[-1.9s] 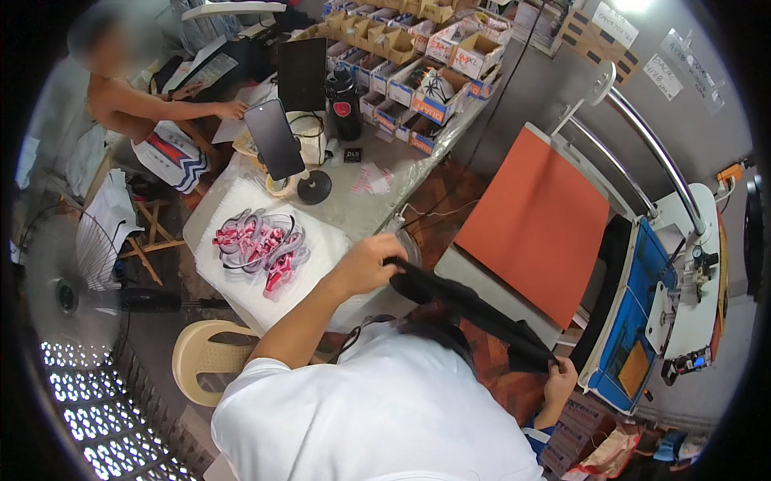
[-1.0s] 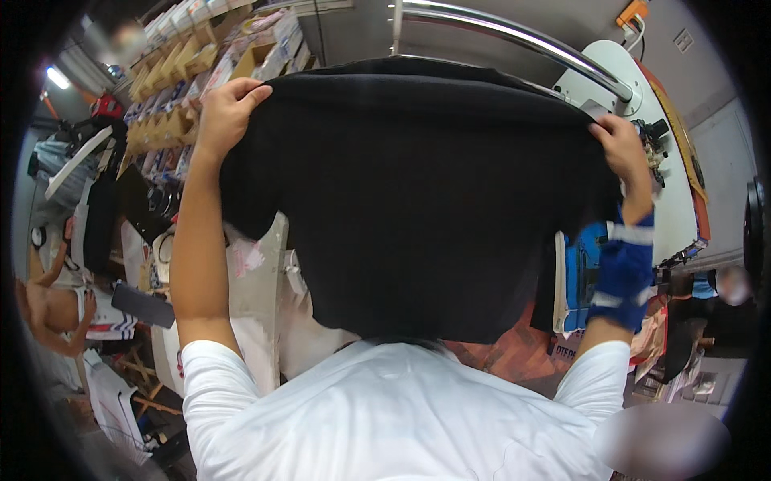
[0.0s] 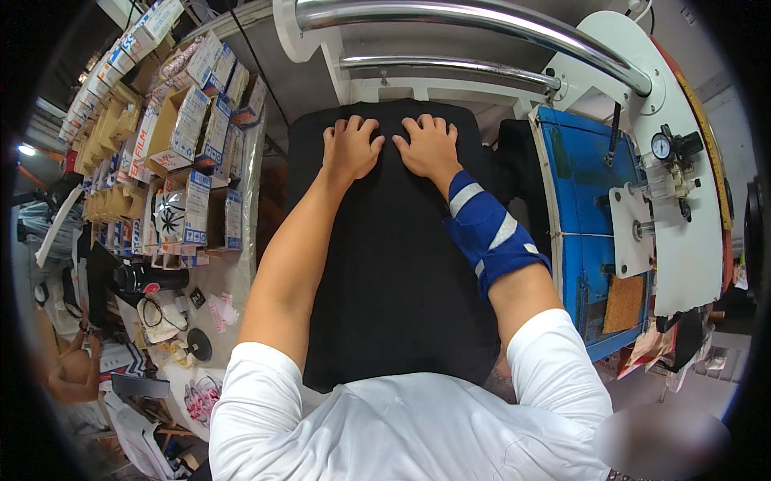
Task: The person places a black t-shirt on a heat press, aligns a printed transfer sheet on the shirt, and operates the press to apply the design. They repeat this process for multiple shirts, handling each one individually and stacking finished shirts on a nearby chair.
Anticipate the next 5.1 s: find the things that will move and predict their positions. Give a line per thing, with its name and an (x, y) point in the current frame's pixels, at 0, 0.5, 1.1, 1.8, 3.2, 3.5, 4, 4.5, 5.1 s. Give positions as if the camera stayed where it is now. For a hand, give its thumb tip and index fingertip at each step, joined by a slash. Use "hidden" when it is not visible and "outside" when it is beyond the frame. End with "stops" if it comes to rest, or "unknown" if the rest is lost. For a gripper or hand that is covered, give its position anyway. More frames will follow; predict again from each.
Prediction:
plain black t-shirt: (395, 247) (388, 255) (393, 260) (396, 255) (390, 241) (393, 246) (393, 246) (391, 266) (394, 251)
left hand: (380, 140)/(374, 125) (292, 273)/(278, 256) (282, 334)/(289, 330) (281, 243)/(285, 237) (273, 146)/(272, 151) (335, 146)/(328, 129) (333, 181)/(309, 155) (287, 336)/(295, 334) (277, 335)/(279, 331)
right hand: (397, 141)/(405, 122) (480, 277)/(498, 255) (519, 320)/(513, 315) (515, 243)/(515, 243) (504, 140)/(504, 144) (430, 145)/(439, 123) (404, 184)/(419, 153) (516, 321)/(507, 321) (516, 316)/(513, 313)

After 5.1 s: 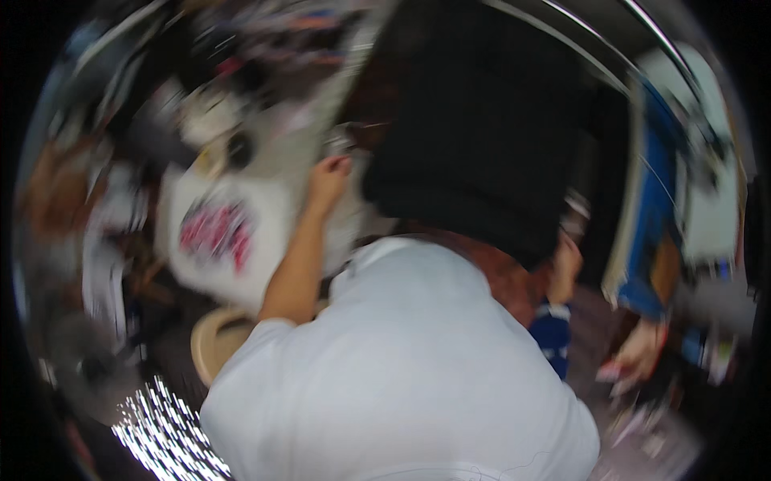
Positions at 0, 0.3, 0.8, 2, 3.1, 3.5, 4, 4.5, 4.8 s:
printed transfer sheet: (217, 233) (217, 243) (205, 254) (495, 111) (502, 100) (498, 100) stops
left hand: (334, 163)/(334, 163) (275, 206)/(255, 206) (206, 264)/(205, 257) (439, 161)/(437, 132) (423, 127)/(427, 104) (418, 127)/(423, 104) (423, 115)/(429, 99) (507, 49)/(510, 40) (507, 47)/(508, 38)
right hand: (563, 229)/(559, 228) (577, 220)/(578, 221) (576, 186)/(577, 184) (540, 179)/(538, 170) (528, 188)/(542, 172) stops

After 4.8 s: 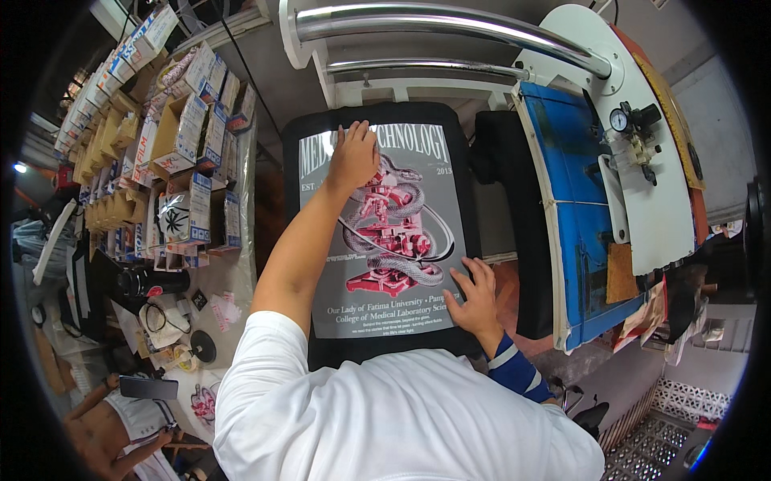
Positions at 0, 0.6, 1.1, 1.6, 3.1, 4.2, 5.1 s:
plain black t-shirt: (381, 234) (381, 234) (388, 230) (385, 231) (382, 249) (385, 254) (385, 254)
left hand: (374, 147)/(372, 135) (346, 127)/(345, 123) (281, 156)/(288, 160) (275, 156)/(272, 147) (274, 305)/(269, 291) (283, 301)/(278, 290) (321, 311)/(315, 300)
right hand: (448, 294)/(453, 271) (461, 236)/(464, 231) (459, 131)/(452, 136) (478, 132)/(475, 133) (507, 275)/(504, 270) (495, 278)/(499, 269) (459, 302)/(463, 290)

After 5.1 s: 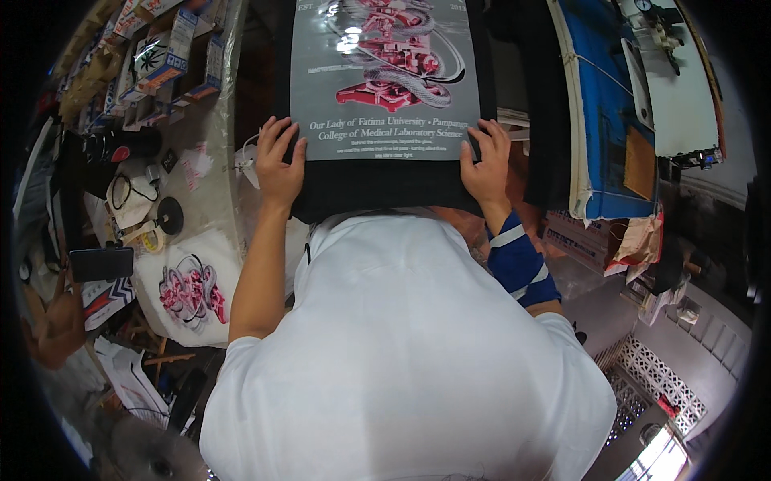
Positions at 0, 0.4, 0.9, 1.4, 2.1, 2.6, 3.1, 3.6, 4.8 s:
left hand: (302, 140)/(297, 126) (267, 108)/(279, 109) (242, 144)/(244, 129) (330, 150)/(336, 138) (388, 163)/(394, 151) (394, 166)/(404, 147) (394, 31)/(398, 17) outside outside
right hand: (465, 144)/(470, 131) (495, 114)/(483, 116) (518, 137)/(515, 132) (468, 147)/(472, 141) (413, 163)/(416, 159) (412, 161)/(418, 153) (443, 112)/(449, 103) (445, 119)/(451, 110) (474, 33)/(479, 38)

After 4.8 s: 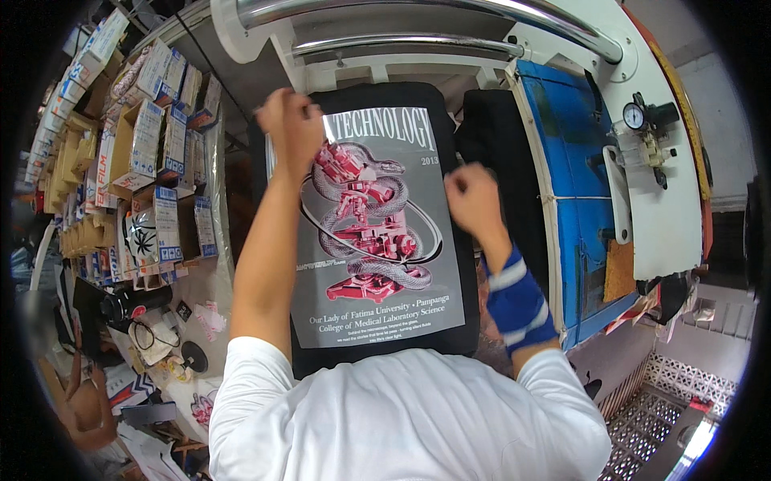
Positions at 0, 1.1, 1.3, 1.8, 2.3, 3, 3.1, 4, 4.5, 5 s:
blue and white heat press head: (612, 186) (612, 186) (612, 186) (605, 177) (575, 186) (392, 251) (376, 257) (393, 236) stops
black t-shirt with pink print: hidden hidden hidden hidden hidden (572, 207) (572, 207) (572, 207) (572, 207) (598, 241)
left hand: (307, 112)/(301, 105) (231, 167)/(231, 160) (256, 247)/(256, 239) (309, 322)/(305, 316) (294, 299)/(285, 290) (340, 366)/(340, 364) (350, 370)/(349, 368) (488, 291)/(489, 292) (565, 301)/(558, 273) (633, 236)/(621, 222)
right hand: (449, 180)/(455, 183) (462, 123)/(463, 116) (488, 221)/(489, 216) (629, 249)/(637, 261) (590, 274)/(609, 281) (390, 365)/(481, 370) (360, 372)/(429, 382) (532, 388)/(536, 377) (593, 306)/(602, 296) (663, 360)/(659, 334)

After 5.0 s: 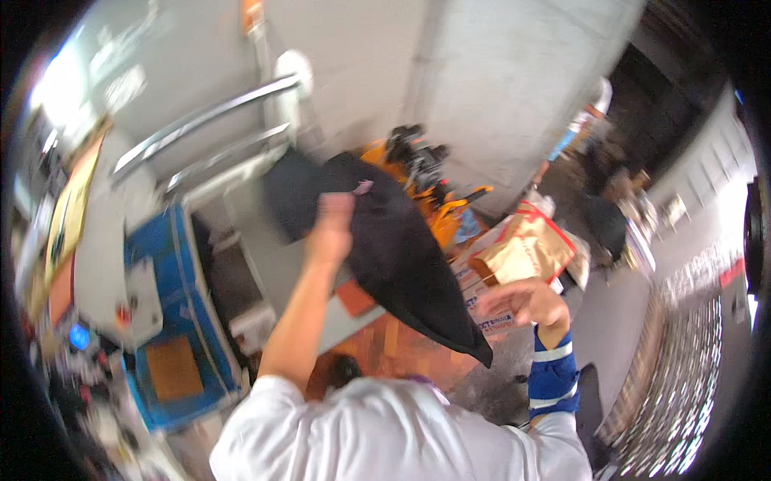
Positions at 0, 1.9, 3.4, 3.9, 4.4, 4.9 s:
black t-shirt with pink print: (385, 247) (366, 343) (315, 257) (315, 249) (313, 253) (317, 256)
left hand: (342, 216)/(346, 214) (276, 402)/(269, 396) (246, 194)/(239, 189) (271, 329)/(269, 331) (270, 344)/(264, 343) (133, 362)/(111, 364)
right hand: (523, 314)/(487, 288) (464, 276)/(458, 271) (288, 174)/(292, 164) (411, 243)/(417, 252) (413, 243)/(422, 240) (346, 319)/(341, 287)

